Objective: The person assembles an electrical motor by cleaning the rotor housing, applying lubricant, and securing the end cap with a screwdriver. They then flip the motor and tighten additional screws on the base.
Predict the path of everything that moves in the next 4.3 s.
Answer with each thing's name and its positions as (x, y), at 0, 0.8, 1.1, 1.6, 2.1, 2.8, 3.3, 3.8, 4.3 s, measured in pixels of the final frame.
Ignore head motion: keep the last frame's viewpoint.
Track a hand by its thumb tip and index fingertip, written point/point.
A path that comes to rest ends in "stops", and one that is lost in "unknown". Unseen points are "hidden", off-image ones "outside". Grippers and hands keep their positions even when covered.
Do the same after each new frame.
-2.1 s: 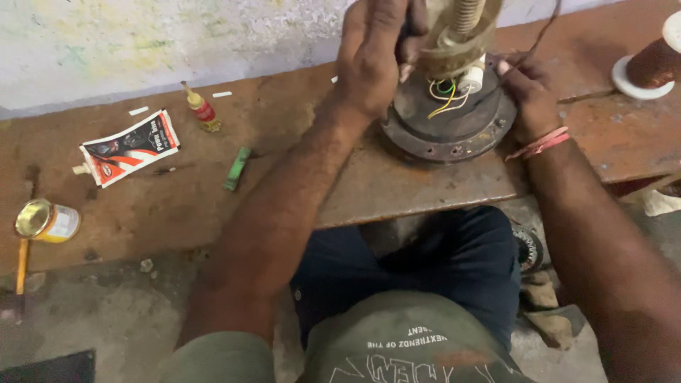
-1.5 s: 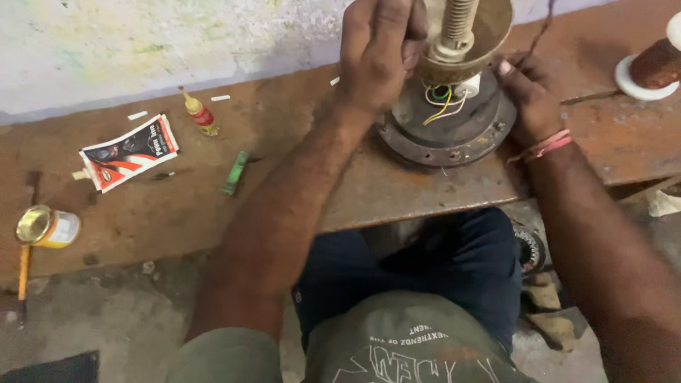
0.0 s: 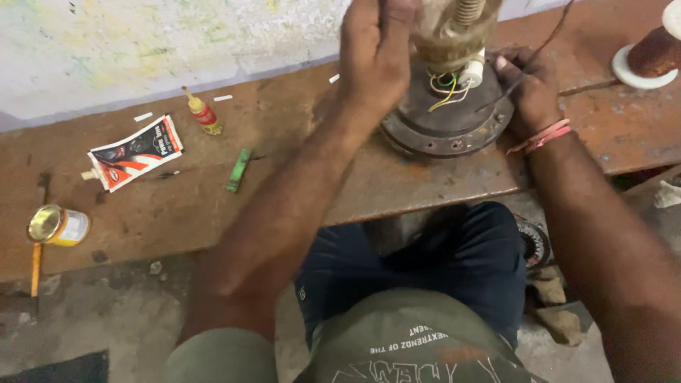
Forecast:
green-handled screwdriver: hidden (337, 8) hidden hidden hidden (388, 139) (375, 33) (385, 35) hidden
left hand: outside/(413, 11) outside/(418, 20) outside/(402, 16) outside (412, 55)/(391, 68) (414, 130)/(395, 149) outside outside/(390, 11) outside/(410, 11)
right hand: (500, 60)/(490, 57) (499, 62)/(491, 59) (504, 60)/(493, 56) (502, 63)/(498, 60) (502, 124)/(517, 104) (490, 46)/(485, 38) (504, 69)/(491, 56) (504, 75)/(490, 58) (503, 69)/(491, 56)

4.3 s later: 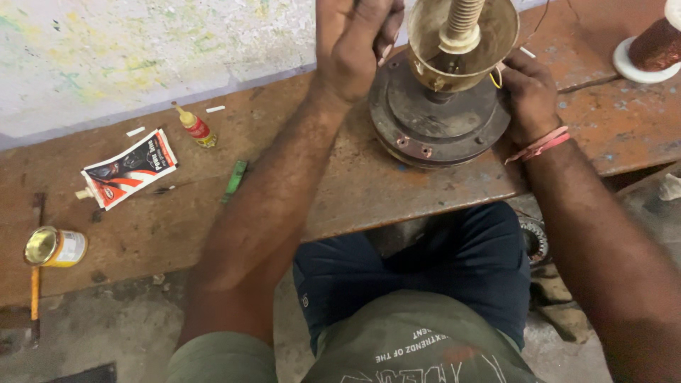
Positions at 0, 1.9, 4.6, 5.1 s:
left hand: outside/(396, 15) outside unknown
right hand: (497, 66)/(484, 53) (507, 59)/(496, 62) (474, 49)/(463, 41) (471, 49)/(469, 30)

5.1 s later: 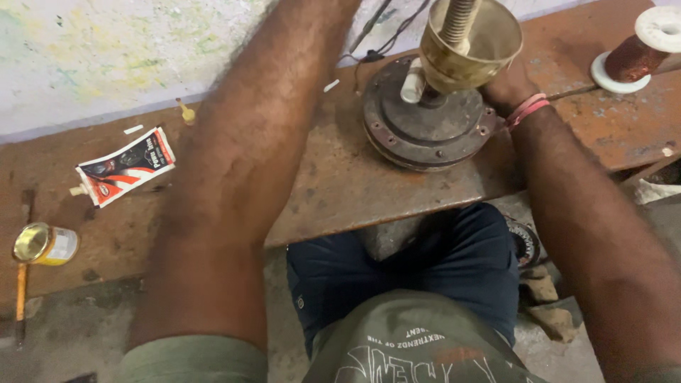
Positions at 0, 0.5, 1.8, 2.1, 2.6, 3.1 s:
green-handled screwdriver: hidden hidden (335, 21) (344, 25) (353, 25) (386, 43)
right hand: (458, 57)/(455, 40) (470, 59)/(470, 51) (481, 80)/(479, 70) (479, 81)/(475, 69) (481, 75)/(475, 64) (475, 75)/(465, 64)

